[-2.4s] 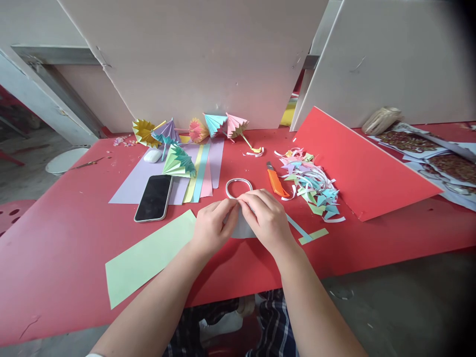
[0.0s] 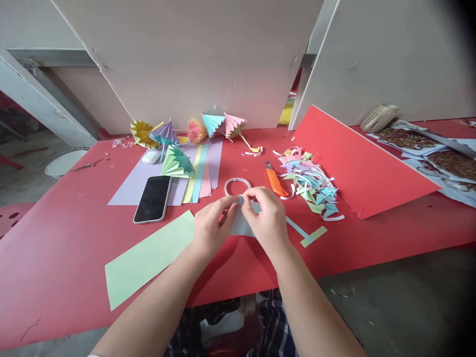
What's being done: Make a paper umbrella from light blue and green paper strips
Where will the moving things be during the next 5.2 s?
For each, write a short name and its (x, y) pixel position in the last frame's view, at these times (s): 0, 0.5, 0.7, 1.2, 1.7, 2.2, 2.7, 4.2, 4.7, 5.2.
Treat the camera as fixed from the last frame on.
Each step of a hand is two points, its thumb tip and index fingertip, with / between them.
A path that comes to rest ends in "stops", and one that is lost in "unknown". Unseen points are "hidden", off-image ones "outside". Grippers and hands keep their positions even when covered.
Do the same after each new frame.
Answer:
light blue paper strip: (242, 222) (245, 219) (248, 219) (232, 231) (225, 277) (223, 286) (206, 261) (244, 243) (246, 242) (246, 253)
light green paper strip: (150, 258) (150, 258) (150, 258) (150, 258) (150, 258) (150, 258) (150, 258) (150, 258) (177, 272) (166, 281)
white tape backing strip: hidden (248, 195) (255, 192) (269, 194) (273, 205) (298, 194) (312, 188) hidden hidden hidden
left hand: (234, 207)/(238, 199) (232, 204)/(228, 188) (230, 203)/(224, 186) (202, 233)/(196, 232) (183, 295)/(176, 295) (176, 310)/(169, 305) (183, 309)/(175, 304) (132, 312)/(130, 280) (141, 328)/(165, 309) (114, 291)/(125, 296)
right hand: (248, 197)/(244, 201) (254, 193)/(251, 196) (264, 188)/(261, 193) (291, 183)/(288, 187) (301, 186)/(303, 190) (333, 185)/(332, 186) (323, 191)/(317, 186) (232, 222)/(228, 206) (235, 221)/(231, 207) (216, 230)/(210, 216)

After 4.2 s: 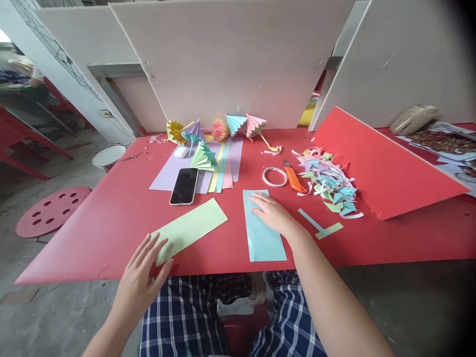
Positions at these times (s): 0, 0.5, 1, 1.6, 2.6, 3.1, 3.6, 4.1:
light blue paper strip: (263, 228) (265, 228) (266, 232) (267, 224) (271, 231) stops
light green paper strip: (188, 229) (208, 242) (205, 242) (230, 220) (241, 223) stops
left hand: (175, 267)/(172, 244) (182, 279)/(199, 269) (170, 244)/(177, 248) (218, 206)/(215, 195) (237, 207)/(233, 198) (240, 206)/(235, 198) stops
right hand: (252, 209)/(249, 196) (255, 208)/(251, 198) (243, 211)/(236, 201) (246, 204)/(248, 213) (260, 201)/(254, 193) stops

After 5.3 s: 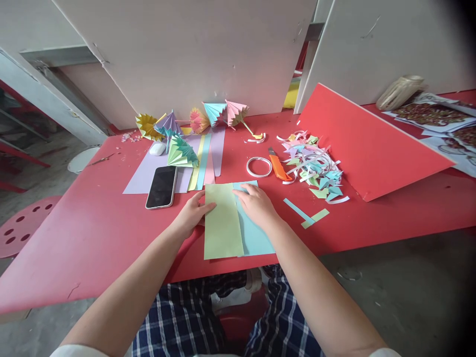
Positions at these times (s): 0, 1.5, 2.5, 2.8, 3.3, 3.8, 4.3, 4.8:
left hand: (219, 203)/(214, 192) (218, 232)/(209, 206) (218, 233)/(214, 211) (218, 233)/(215, 211) (217, 233)/(216, 213) (217, 234)/(215, 213) (209, 232)/(207, 213) (236, 210)/(235, 194)
right hand: (243, 197)/(233, 191) (243, 197)/(234, 191) (243, 197)/(234, 191) (244, 198)/(234, 190) (238, 201)/(233, 192) (230, 217)/(233, 192) (228, 225)/(232, 190) (236, 209)/(233, 195)

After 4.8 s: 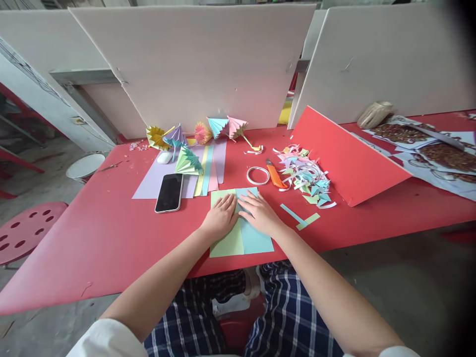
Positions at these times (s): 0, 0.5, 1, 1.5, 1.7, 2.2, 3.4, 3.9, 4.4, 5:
light blue paper strip: (254, 227) (255, 227) (254, 230) (254, 229) (253, 229) (249, 212) (248, 238) (264, 214) (230, 182) (210, 230)
light green paper strip: (225, 224) (226, 225) (226, 224) (225, 221) (225, 221) (224, 221) (218, 239) (243, 234) (244, 215) (239, 235)
left hand: (239, 213)/(238, 199) (241, 216)/(236, 198) (241, 224)/(238, 203) (243, 282)/(247, 246) (246, 295)/(249, 254) (242, 289)/(247, 253) (236, 278)/(246, 270) (222, 247)/(225, 233) (211, 204)/(209, 192) (226, 203)/(226, 201)
right hand: (240, 212)/(237, 200) (239, 197)/(233, 194) (238, 198)/(233, 189) (235, 199)/(232, 189) (234, 198)/(233, 189) (244, 228)/(234, 222) (255, 272)/(251, 283) (275, 257)/(278, 270) (276, 186)/(275, 192) (241, 186)/(238, 194)

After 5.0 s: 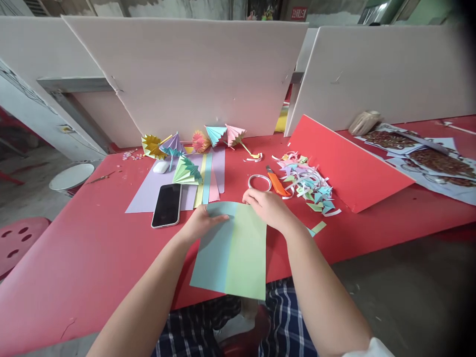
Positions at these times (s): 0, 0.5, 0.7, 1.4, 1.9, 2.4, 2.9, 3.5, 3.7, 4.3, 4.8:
light blue paper strip: (216, 246) (217, 202) (221, 177) (245, 219) (250, 249) (250, 253) (251, 253) (251, 253) (251, 253) (250, 252) (249, 258)
light green paper strip: (248, 251) (247, 210) (246, 198) (231, 251) (224, 273) (224, 276) (224, 276) (223, 276) (223, 276) (224, 275) (224, 287)
left hand: (231, 215)/(230, 213) (221, 208)/(219, 201) (205, 197)/(204, 194) (216, 208)/(213, 213) (221, 221)/(211, 228) (221, 222)/(210, 228) (222, 223)/(209, 227) (222, 224)/(208, 226) (222, 224)/(209, 226) (222, 221)/(211, 227) (227, 220)/(227, 224)
right hand: (247, 197)/(244, 205) (267, 182)/(269, 184) (272, 181)/(275, 182) (250, 205)/(249, 208) (244, 204)/(239, 202) (243, 206)/(240, 208) (243, 208)/(241, 209) (244, 206)/(242, 210) (244, 206)/(243, 210) (243, 209)/(241, 211) (237, 210)/(235, 214)

